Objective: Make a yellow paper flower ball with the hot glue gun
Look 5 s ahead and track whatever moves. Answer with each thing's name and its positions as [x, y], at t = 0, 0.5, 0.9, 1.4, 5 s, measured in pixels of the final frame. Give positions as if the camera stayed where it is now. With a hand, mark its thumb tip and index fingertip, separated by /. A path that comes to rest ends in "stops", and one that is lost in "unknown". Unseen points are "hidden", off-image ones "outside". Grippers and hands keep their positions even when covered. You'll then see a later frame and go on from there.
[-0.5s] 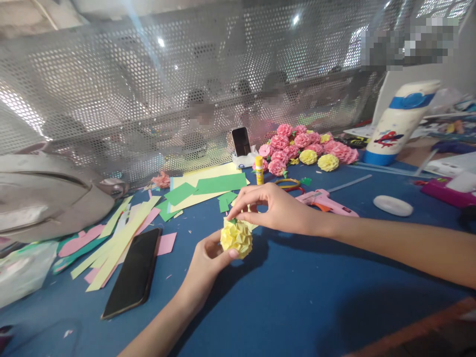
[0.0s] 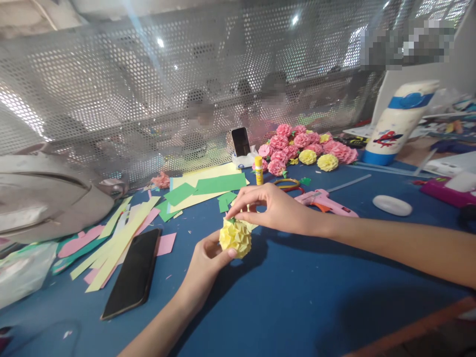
yellow paper flower ball: [235, 238] [233, 236] [233, 234] [231, 234] [218, 235]
left hand: [240, 248]/[244, 233] [237, 243]/[242, 231] [234, 241]/[240, 224] [234, 241]/[239, 223] [201, 224]/[218, 227]
right hand: [237, 216]/[226, 219] [238, 203]/[226, 208] [241, 206]/[226, 213] [242, 207]/[227, 215] [240, 234]/[239, 227]

